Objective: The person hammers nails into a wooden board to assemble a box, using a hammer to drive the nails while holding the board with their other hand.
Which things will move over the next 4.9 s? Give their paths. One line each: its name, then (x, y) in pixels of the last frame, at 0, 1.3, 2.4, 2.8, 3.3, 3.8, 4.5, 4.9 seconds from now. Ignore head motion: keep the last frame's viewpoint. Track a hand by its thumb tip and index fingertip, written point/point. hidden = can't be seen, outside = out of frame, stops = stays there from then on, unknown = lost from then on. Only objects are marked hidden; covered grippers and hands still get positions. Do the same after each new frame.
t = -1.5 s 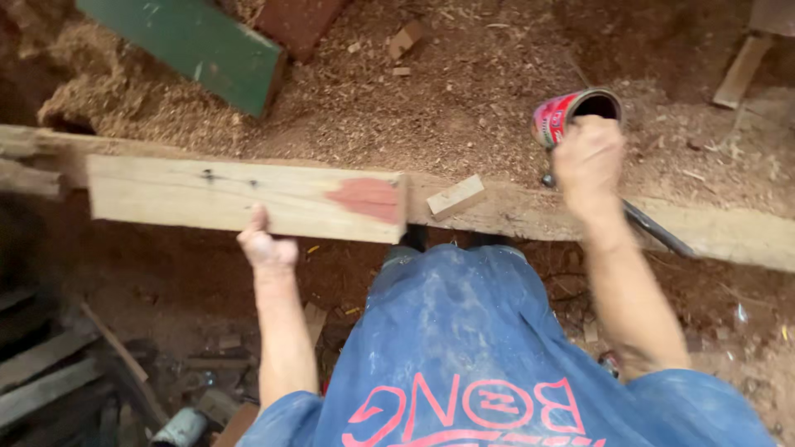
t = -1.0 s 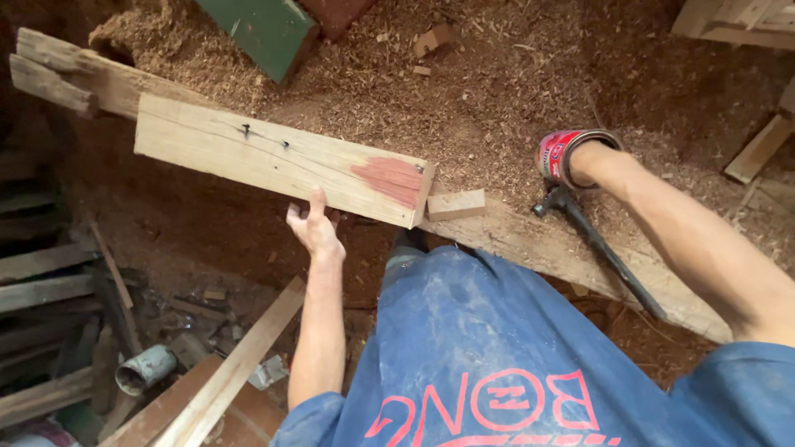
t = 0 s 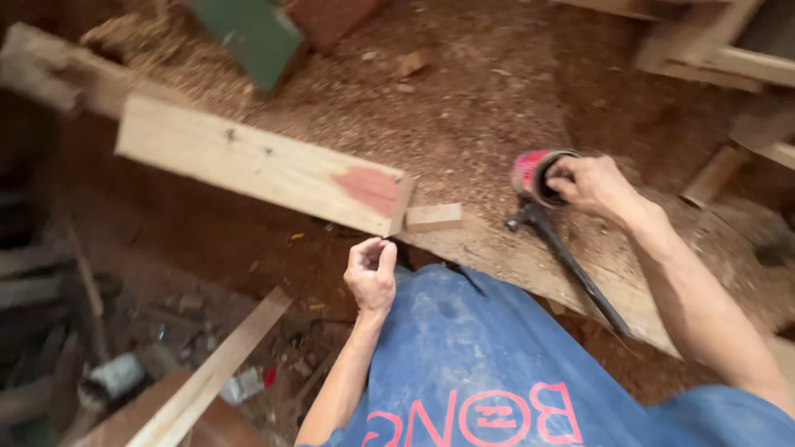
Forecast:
long wooden box with red patch: (263, 165) (263, 165) (263, 165) (263, 165) (263, 165) (263, 165) (311, 218) (328, 239)
claw hammer: (565, 261) (565, 261) (565, 261) (565, 261) (565, 261) (565, 261) (567, 283) (548, 284)
left hand: (389, 247)/(378, 241) (502, 236)/(499, 220) (511, 206)/(501, 192) (521, 197)/(512, 183) (570, 179)/(561, 179) (551, 215)/(552, 209) (460, 195)/(459, 193) (475, 198)/(469, 195)
right hand: (557, 181)/(553, 174) (522, 253)/(518, 262) (537, 188)/(538, 181) (554, 200)/(554, 195) (601, 170)/(599, 178) (557, 227)/(551, 226) (562, 282)/(557, 269) (543, 273)/(529, 256)

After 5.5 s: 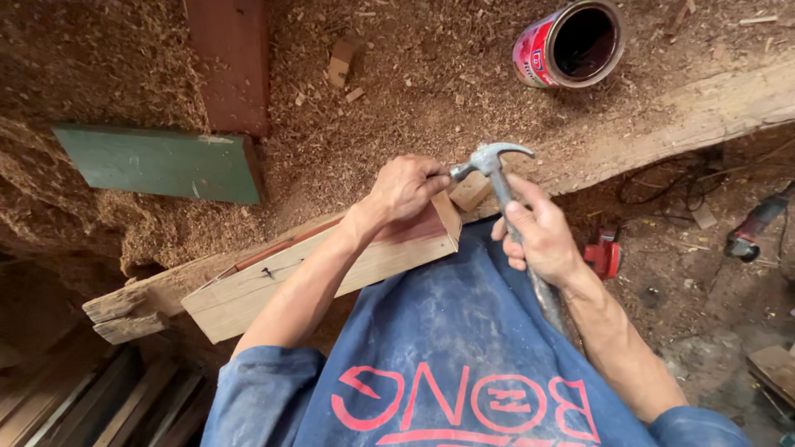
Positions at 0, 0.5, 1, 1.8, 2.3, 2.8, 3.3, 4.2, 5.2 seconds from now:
long wooden box with red patch: (323, 267) (318, 274) (315, 261) (298, 260) (301, 252) (294, 256) (293, 253) (251, 232) (309, 227)
claw hammer: (517, 230) (534, 243) (544, 227) (590, 213) (523, 246) (526, 231) (508, 238) (572, 196) (595, 199)
small pale wood block: (471, 191) (471, 191) (471, 191) (471, 191) (471, 191) (471, 191) (471, 191) (468, 138) (447, 113)
metal nail: (440, 174) (438, 183) (431, 191) (431, 191) hidden hidden hidden hidden hidden
left hand: (446, 181)/(445, 182) (446, 186)/(443, 184) (395, 192)/(384, 209) (388, 186)/(377, 206) (387, 177)/(377, 196) (378, 173)/(373, 197) (380, 170)/(374, 196) (347, 209)/(323, 191) (392, 195)/(393, 170)
right hand: (510, 206)/(508, 179) (513, 211)/(514, 187) (535, 186)/(536, 161) (598, 177)/(594, 174) (510, 211)/(502, 188) (509, 202)/(515, 183) (481, 213)/(488, 186) (540, 193)/(543, 160) (478, 245)/(460, 192)

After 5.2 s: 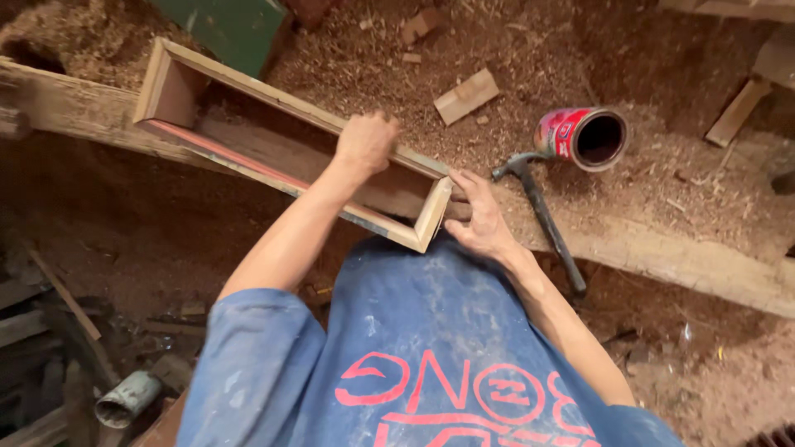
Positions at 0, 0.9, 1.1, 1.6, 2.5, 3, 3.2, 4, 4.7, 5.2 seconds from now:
long wooden box with red patch: (293, 147) (316, 160) (301, 193) (286, 176) (251, 148) (227, 143) (223, 149) (219, 141) (225, 138) (250, 148)
claw hammer: (542, 215) (542, 215) (542, 215) (542, 215) (542, 215) (504, 211) (503, 205) (465, 161) (423, 213) (490, 238)
left hand: (379, 155)/(387, 132) (353, 211)/(329, 186) (351, 200)/(311, 186) (347, 157)/(309, 146) (456, 221)/(455, 203) (334, 130)/(334, 127) (334, 122)/(331, 117) (332, 123)/(331, 117) (326, 110)/(323, 109) (334, 113)/(332, 114)
right hand: (450, 223)/(456, 167) (586, 145)/(592, 146) (569, 157)/(576, 157) (565, 159)/(560, 156) (465, 214)/(460, 211) (497, 223)/(508, 211) (490, 216)/(506, 203) (434, 184)/(432, 180) (422, 233)/(411, 208) (480, 214)/(479, 188)

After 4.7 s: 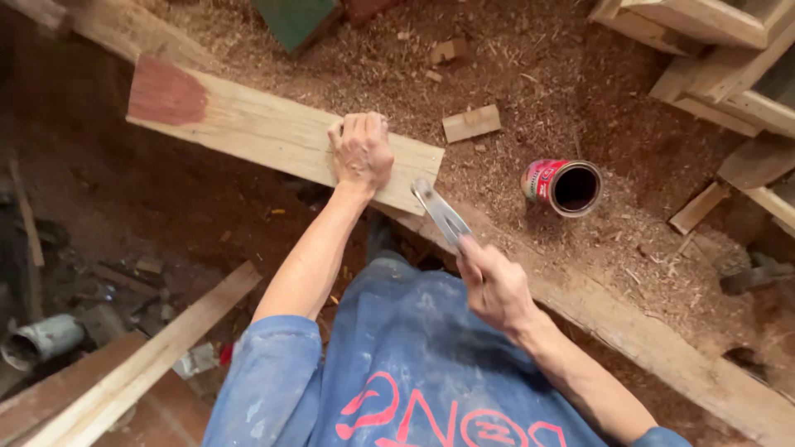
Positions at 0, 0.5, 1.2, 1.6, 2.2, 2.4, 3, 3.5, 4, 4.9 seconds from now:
long wooden box with red patch: (286, 134) (309, 149) (319, 169) (316, 167) (353, 202) (353, 201) (350, 206) (343, 212) (354, 197) (350, 199)
claw hammer: (462, 241) (517, 275) (478, 268) (477, 271) (518, 291) (518, 292) (529, 275) (541, 260) (574, 273) (545, 280)
metal nail: hidden hidden hidden hidden hidden hidden (482, 188) (480, 194) (494, 199) hidden
left hand: (386, 126)/(382, 124) (395, 131)/(391, 131) (404, 140)/(397, 143) (402, 139)/(395, 141) (479, 186)/(477, 182) (476, 185)/(473, 184) (481, 188)/(477, 188) (480, 195)/(479, 193) (467, 180)/(442, 189) (463, 181)/(439, 192)
right hand: (465, 261)/(461, 237) (520, 253)/(519, 227) (500, 246)/(503, 228) (493, 243)/(494, 223) (534, 266)/(540, 246) (532, 270)/(536, 248) (546, 253)/(551, 229) (560, 245)/(558, 224) (596, 258)/(601, 241) (577, 262)/(580, 241)

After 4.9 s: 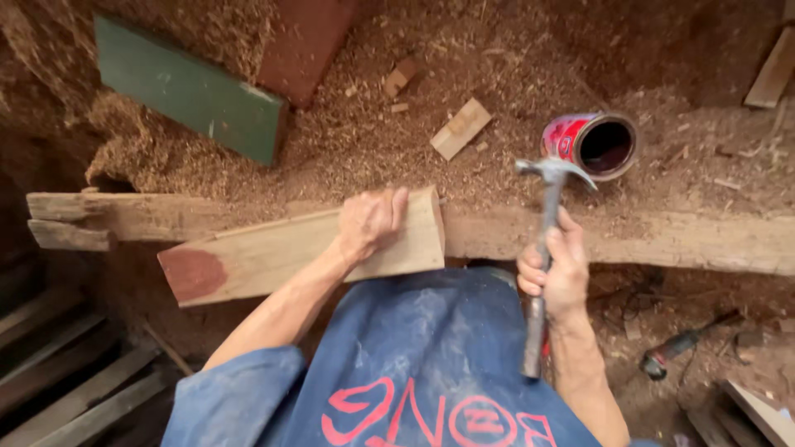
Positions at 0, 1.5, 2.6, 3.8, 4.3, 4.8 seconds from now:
long wooden box with red patch: (304, 248) (340, 248) (316, 242) (310, 199) (283, 223) (288, 211)
claw hammer: (544, 258) (598, 281) (533, 288) (522, 210) (521, 194) (514, 187)
left hand: (404, 194)/(394, 209) (432, 199)/(420, 212) (408, 188)/(402, 183) (366, 157)/(359, 153) (277, 228)/(257, 252) (284, 205)/(278, 206)
right hand: (556, 233)/(556, 208) (596, 251)/(592, 250) (520, 263)/(527, 249) (491, 234)/(477, 205) (515, 217)/(505, 192) (508, 215)/(508, 189)

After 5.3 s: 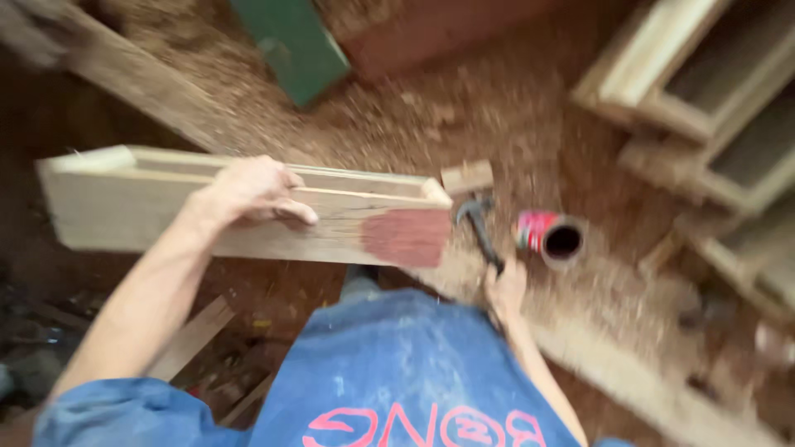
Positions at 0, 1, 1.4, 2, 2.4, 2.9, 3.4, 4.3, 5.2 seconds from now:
long wooden box with red patch: (248, 209) (301, 157) (286, 156) (250, 157) (265, 169) (253, 163) (265, 141) (311, 153) (325, 206)
claw hammer: (488, 248) (489, 259) (463, 260) (469, 248) (469, 248) (469, 248) (469, 248) (469, 248) (477, 330)
metal nail: hidden hidden hidden hidden hidden hidden hidden (454, 283) (465, 254)
left hand: (315, 221)/(290, 205) (330, 192)/(301, 208) (326, 191)/(321, 206) (339, 203)/(341, 220) (361, 207)/(363, 230) (358, 211)/(363, 211) (367, 208)/(375, 217) (450, 282)/(453, 277) (460, 252)/(460, 251)
right hand: (491, 265)/(501, 259) (488, 251)/(487, 232) (447, 249)/(443, 229) (544, 234)/(547, 230) (521, 229)/(530, 224) (509, 240)/(516, 238) (526, 238)/(529, 237) (457, 290)/(453, 294) (505, 316)/(502, 298)

